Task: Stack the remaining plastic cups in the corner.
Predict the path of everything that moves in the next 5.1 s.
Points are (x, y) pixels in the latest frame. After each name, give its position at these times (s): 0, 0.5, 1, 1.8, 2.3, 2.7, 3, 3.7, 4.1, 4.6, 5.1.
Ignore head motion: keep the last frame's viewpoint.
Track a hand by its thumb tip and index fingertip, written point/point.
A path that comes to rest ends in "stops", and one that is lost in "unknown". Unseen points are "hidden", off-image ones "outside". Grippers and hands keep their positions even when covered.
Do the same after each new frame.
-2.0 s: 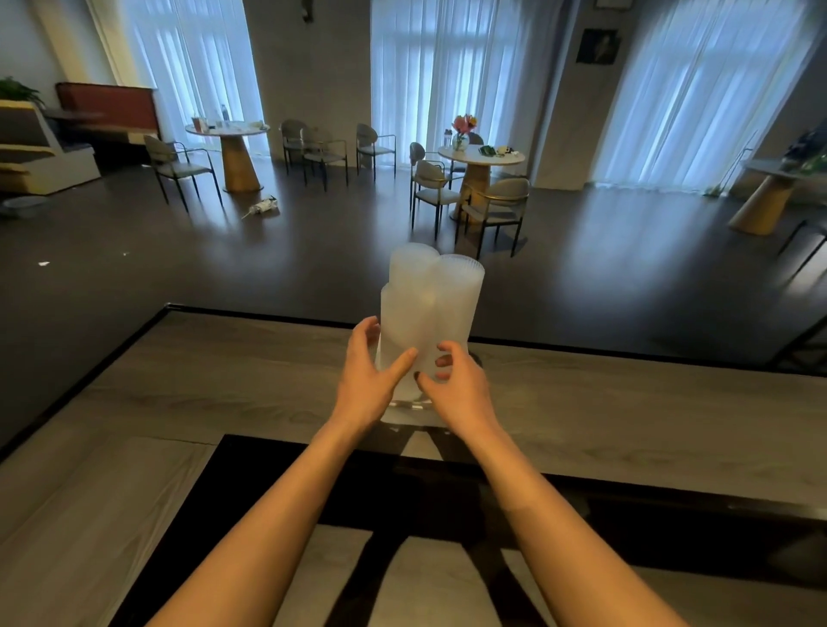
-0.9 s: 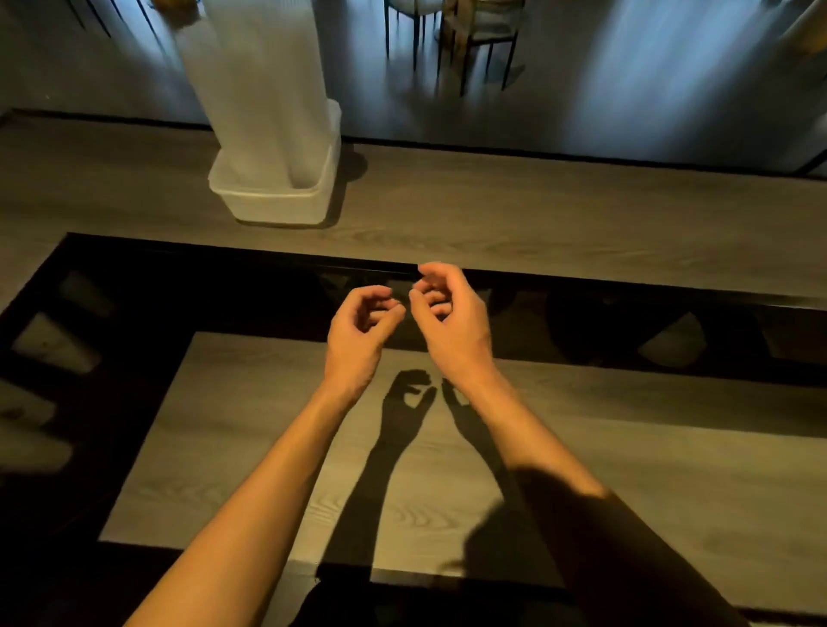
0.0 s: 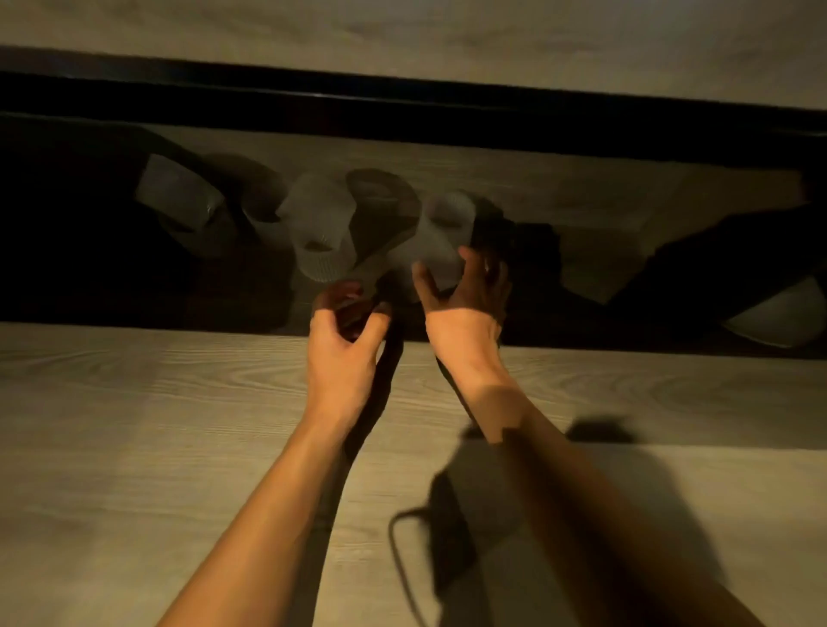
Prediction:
ribbed translucent plastic cup (base of stack): (411, 265) (312, 296) (301, 315) (255, 326) (225, 322) (248, 307) (269, 298) (231, 318) (186, 328) (134, 330) (90, 313)
ribbed translucent plastic cup: (447, 220) (447, 220) (417, 232) (287, 319) hidden hidden hidden hidden hidden hidden hidden
ribbed translucent plastic cup: (317, 211) (317, 211) (317, 211) (317, 211) (323, 201) (358, 188) (329, 248) (285, 297) hidden hidden hidden
ribbed translucent plastic cup: (326, 259) (326, 259) (326, 259) (326, 259) (326, 259) (326, 259) (326, 259) (326, 259) (326, 259) (222, 291) (130, 291)
left hand: (382, 310)/(363, 291) (305, 287)/(286, 268) (275, 299)/(285, 292) (232, 303)/(241, 298) (183, 300)/(203, 300) (208, 292)/(221, 279) (226, 275)/(235, 266) (190, 296)/(206, 303) (131, 311)/(151, 300) (77, 309)/(96, 297) (37, 291)/(77, 296)
right hand: (415, 268)/(455, 247) (350, 286)/(343, 265) (400, 250)/(445, 213) (277, 305)/(276, 270) (262, 222)/(293, 195) (319, 193)/(366, 153) (311, 223)/(351, 199) (274, 273)/(284, 259) (246, 274)/(256, 227) (214, 320)/(199, 248) (78, 292)/(88, 281)

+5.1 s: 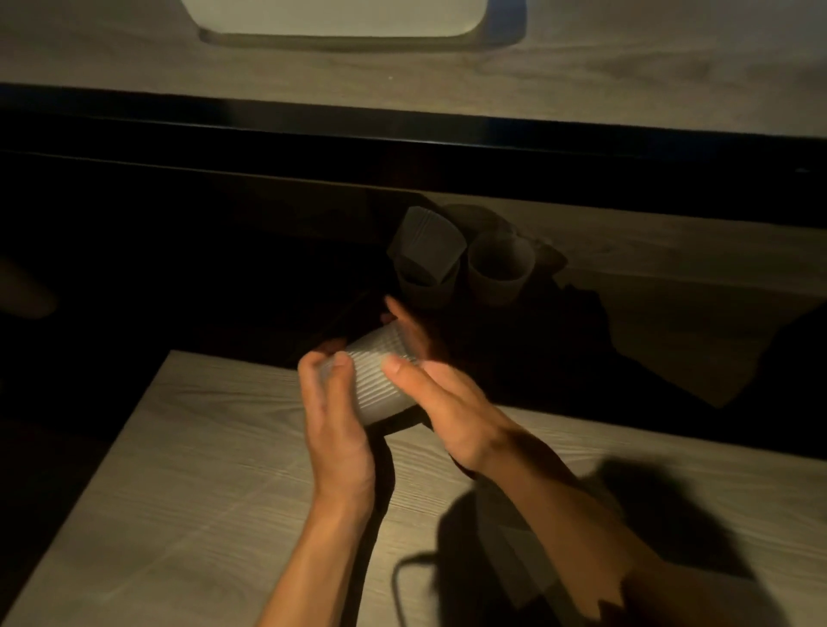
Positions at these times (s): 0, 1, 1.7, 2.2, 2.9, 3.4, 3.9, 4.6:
ribbed translucent plastic cup (base of stack): (367, 375) (345, 333) (347, 358) (352, 371) (431, 346) (438, 391) (430, 414) (476, 422)
ribbed translucent plastic cup: (428, 243) (392, 281) hidden hidden hidden hidden hidden hidden
ribbed translucent plastic cup: (428, 286) (428, 286) (423, 281) (385, 337) hidden hidden hidden hidden
ribbed translucent plastic cup: (500, 266) (500, 266) (500, 266) (500, 266) (499, 266) (492, 326) (484, 373) hidden
left hand: (348, 356)/(355, 355) (307, 333)/(323, 324) (299, 343)/(314, 356) (315, 361)/(322, 356) (386, 338)/(385, 320) (396, 375)/(400, 366) (379, 407)/(379, 389) (420, 414)/(418, 389)
right hand: (385, 359)/(365, 339) (404, 308)/(404, 317) (404, 324)/(408, 287) (405, 360)/(399, 363) (491, 319)/(496, 260) (518, 342)/(503, 341) (531, 390)/(501, 415) (542, 371)/(490, 350)

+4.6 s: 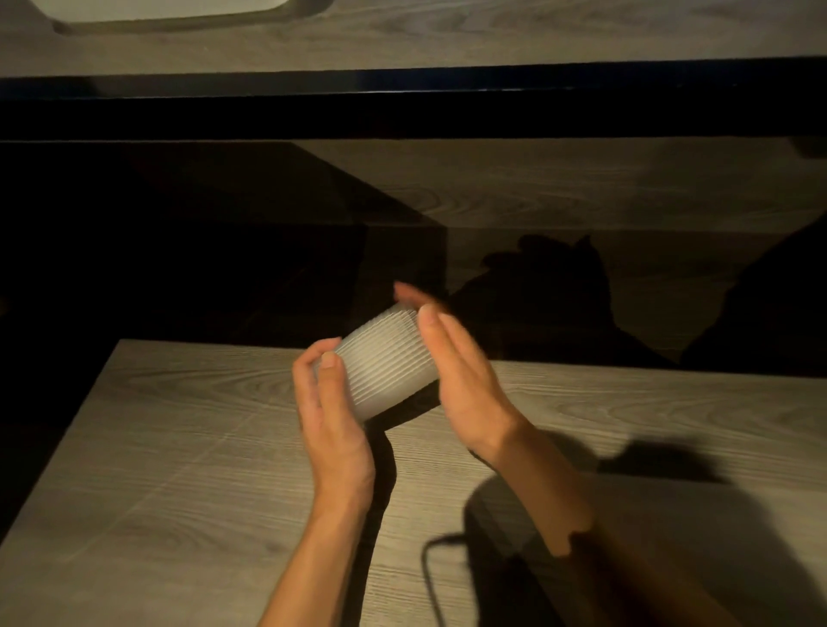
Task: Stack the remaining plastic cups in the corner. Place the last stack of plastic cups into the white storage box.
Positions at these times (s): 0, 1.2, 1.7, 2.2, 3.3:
ribbed translucent plastic cup (base of stack): (382, 363) (484, 297) hidden hidden outside
left hand: (330, 361)/(337, 344) (574, 433)/(419, 306) unknown
right hand: (424, 308)/(392, 299) (459, 281)/(504, 143) unknown

